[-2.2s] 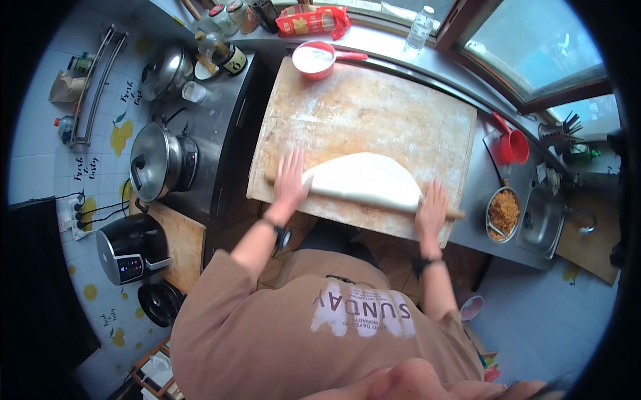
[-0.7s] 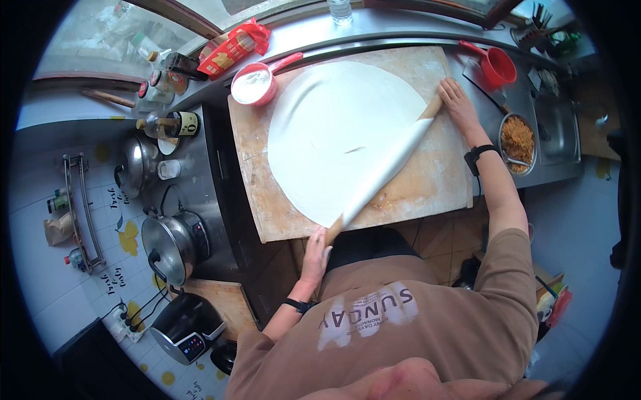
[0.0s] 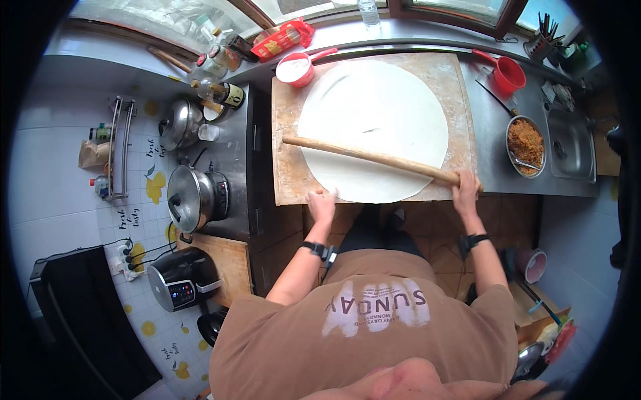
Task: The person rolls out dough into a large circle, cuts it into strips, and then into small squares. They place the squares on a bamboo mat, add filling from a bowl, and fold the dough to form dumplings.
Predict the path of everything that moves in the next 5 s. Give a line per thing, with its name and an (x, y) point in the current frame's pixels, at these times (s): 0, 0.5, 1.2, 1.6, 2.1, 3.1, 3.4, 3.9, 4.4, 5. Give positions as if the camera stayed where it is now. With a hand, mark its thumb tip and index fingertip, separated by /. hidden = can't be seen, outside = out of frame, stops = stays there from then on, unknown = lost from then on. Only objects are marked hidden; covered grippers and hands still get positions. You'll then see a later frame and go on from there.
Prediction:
long wooden rolling pin: (381, 159) (370, 173) (364, 187) (378, 138) (380, 185) (384, 180) (383, 144) (381, 158) (380, 110) (379, 162)
white dough sheet: (373, 130) (373, 130) (375, 127) (377, 113) (377, 152) (376, 163) (381, 143) (380, 150) (383, 113) (378, 152)
left hand: (333, 190)/(319, 190) (341, 192)/(340, 195) (361, 189)/(368, 174) (359, 119)/(359, 106) (350, 185)/(353, 167) (335, 179)/(326, 161) (333, 135)/(319, 116) (333, 152)/(318, 132) (307, 108)/(304, 110) (345, 143)/(327, 124)
right hand: (456, 185)/(455, 172) (436, 200)/(437, 186) (426, 214)/(427, 200) (449, 173)/(453, 160) (463, 196)/(464, 183) (437, 172)/(442, 158) (434, 133)/(444, 114) (436, 148)/(445, 128) (462, 95)/(463, 96) (418, 142)/(428, 120)

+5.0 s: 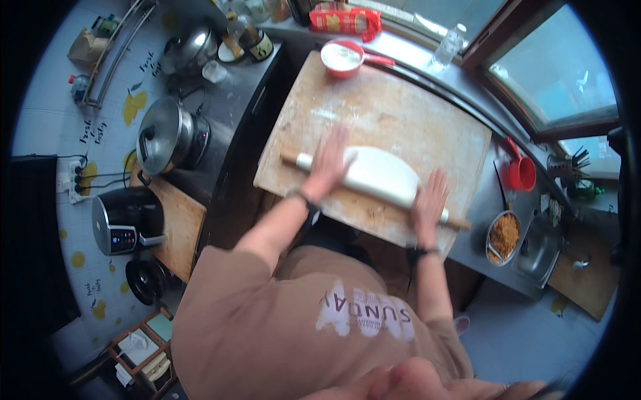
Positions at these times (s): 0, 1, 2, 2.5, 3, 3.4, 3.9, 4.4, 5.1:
long wooden rolling pin: (375, 190) (387, 157) (352, 88) (383, 148) (409, 202) (386, 183) (480, 173) (513, 212) (483, 190)
white dough sheet: (376, 177) (386, 163) (343, 105) (358, 134) (368, 149) (374, 152) stops
left hand: (352, 156)/(345, 129) (323, 116)/(319, 97) (244, 131)/(246, 115) (292, 190)/(291, 170) (321, 238)/(334, 221) (301, 180)/(299, 160) (336, 56)/(333, 55) (349, 116)/(359, 115) (354, 132)/(356, 112)
right hand: (418, 190)/(437, 175) (464, 179)/(470, 164) (444, 82)/(442, 73) (461, 123)/(460, 111) (475, 179)/(476, 168) (473, 211)/(476, 210) (442, 270)/(445, 274) (437, 275)/(438, 278) (432, 276)/(435, 277)

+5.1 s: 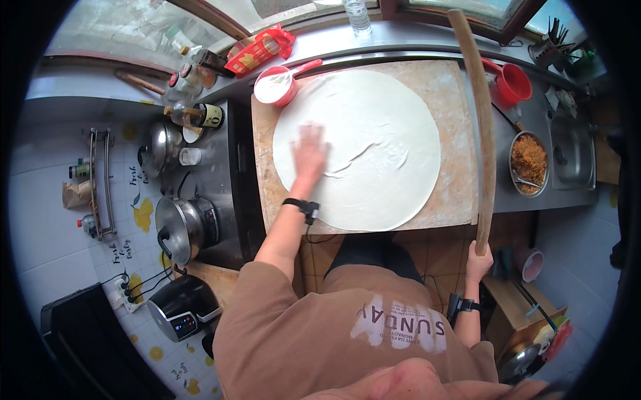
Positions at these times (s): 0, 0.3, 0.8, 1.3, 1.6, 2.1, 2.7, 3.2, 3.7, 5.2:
long wooden rolling pin: (485, 125) (485, 129) (496, 148) (486, 136) (441, 130) (399, 135) (349, 191) (347, 193) (343, 210) (365, 161)
white dough sheet: (358, 150) (358, 150) (358, 150) (358, 150) (358, 150) (358, 150) (358, 150) (356, 143) (356, 148) (361, 130)
left hand: (329, 143)/(320, 124) (357, 106)/(335, 90) (383, 206)/(390, 180) (385, 200)/(383, 175) (307, 151)/(287, 137) (392, 194)/(386, 167) (321, 211)/(315, 213) (341, 189)/(343, 190) (354, 217)/(358, 199) (325, 155)/(319, 141)
right hand: (474, 240)/(478, 239) (470, 247)/(474, 247) (474, 261)/(478, 263) (475, 252)/(479, 255) (465, 239)/(469, 241) (459, 226)/(467, 227) (433, 218)/(438, 208) (424, 215)/(428, 203) (422, 233)/(424, 220) (459, 180)/(456, 164)

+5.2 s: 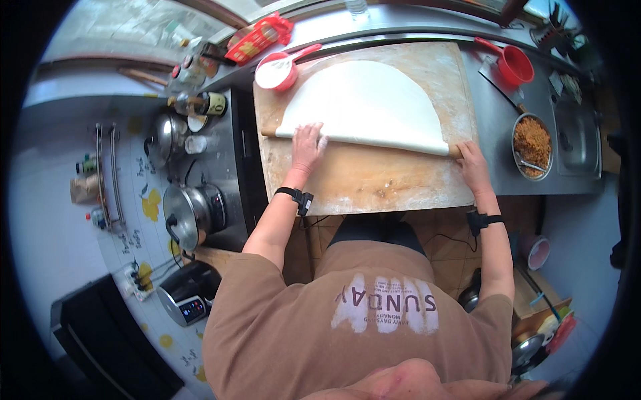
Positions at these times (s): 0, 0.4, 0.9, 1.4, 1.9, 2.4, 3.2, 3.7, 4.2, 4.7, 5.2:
long wooden rolling pin: (367, 142) (379, 197) (375, 162) (371, 131) (374, 156) (373, 145) (372, 138) (377, 150) (377, 147) (381, 193) (372, 140)
white dough sheet: (363, 112) (373, 163) (370, 144) (374, 129) (376, 151) (377, 145) (373, 133) (378, 145) (380, 145) (380, 176) (373, 151)
left hand: (327, 137)/(321, 123) (336, 207)/(333, 189) (316, 161)/(303, 144) (298, 134)/(296, 134) (321, 139)/(302, 123) (315, 138)/(294, 124) (295, 147)/(292, 146) (318, 129)/(297, 115) (311, 142)/(297, 127) (293, 201)/(295, 197) (279, 160)/(279, 154)
right hand: (461, 161)/(458, 145) (474, 190)/(468, 173) (431, 144)/(437, 123) (461, 110)/(463, 111) (433, 122)/(437, 102) (437, 120)/(442, 98) (466, 114)/(466, 119) (440, 115)/(447, 96) (458, 124)/(459, 109) (484, 185)/(483, 176) (482, 135)/(479, 127)

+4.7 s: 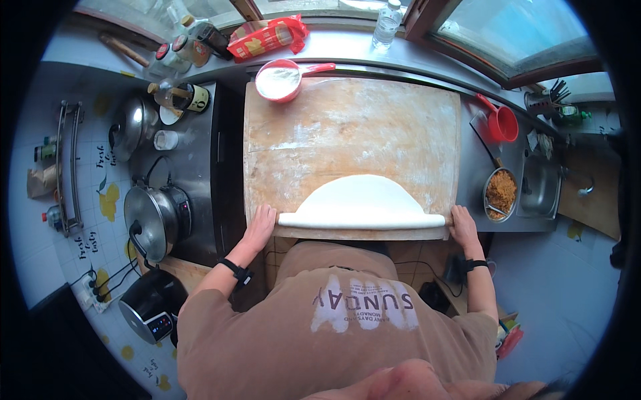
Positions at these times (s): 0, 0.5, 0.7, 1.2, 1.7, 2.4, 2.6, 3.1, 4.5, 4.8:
long wooden rolling pin: (363, 221) (364, 172) (360, 188) (356, 197) (356, 166) (352, 196) (353, 186) (351, 173) (374, 106) (374, 106)
white dough sheet: (363, 205) (361, 181) (360, 185) (355, 193) (355, 179) (355, 191) (356, 189) (355, 185) (361, 187) (361, 187)
left hand: (271, 219)/(273, 216) (261, 175)/(263, 169) (258, 183)/(261, 177) (258, 191)/(260, 183) (259, 170)/(258, 158) (253, 191)/(255, 184) (251, 182)/(254, 175) (252, 173)/(252, 166) (313, 171)/(316, 152) (346, 205)/(352, 196)
right hand: (453, 221)/(454, 215) (461, 181)/(461, 175) (455, 195)/(455, 186) (449, 203)/(449, 194) (449, 170)/(448, 160) (442, 206)/(442, 195) (442, 194)/(441, 182) (441, 176)/(439, 166) (470, 146)/(473, 135) (494, 152)/(492, 153)

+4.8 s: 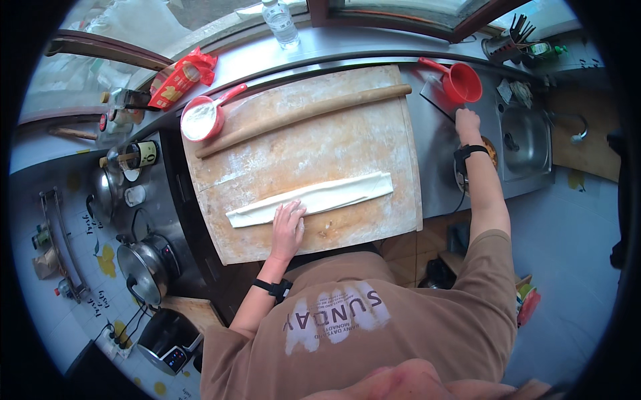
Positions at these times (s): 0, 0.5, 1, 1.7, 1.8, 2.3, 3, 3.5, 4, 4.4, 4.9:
steel cleaver with wooden handle: (443, 111) (438, 94) (450, 112) (473, 171) (460, 183) (392, 191) (366, 187) (369, 187) (337, 189) (336, 188) (311, 194)
left hand: (300, 220)/(303, 210) (300, 220)/(302, 213) (294, 215)/(298, 208) (276, 219)/(281, 214) (274, 218)/(278, 214) (295, 220)/(283, 182) (301, 221)/(295, 179) (299, 223)/(293, 180) unknown
right hand: (462, 116)/(461, 117) (462, 111)/(460, 103) (473, 124)/(471, 117) (462, 182)/(463, 182) (446, 198)/(450, 198) (394, 220)/(401, 214) (368, 219)/(376, 208) (370, 215)/(376, 214) (343, 220)/(350, 220) (342, 218)/(349, 218) (321, 226)/(327, 226)

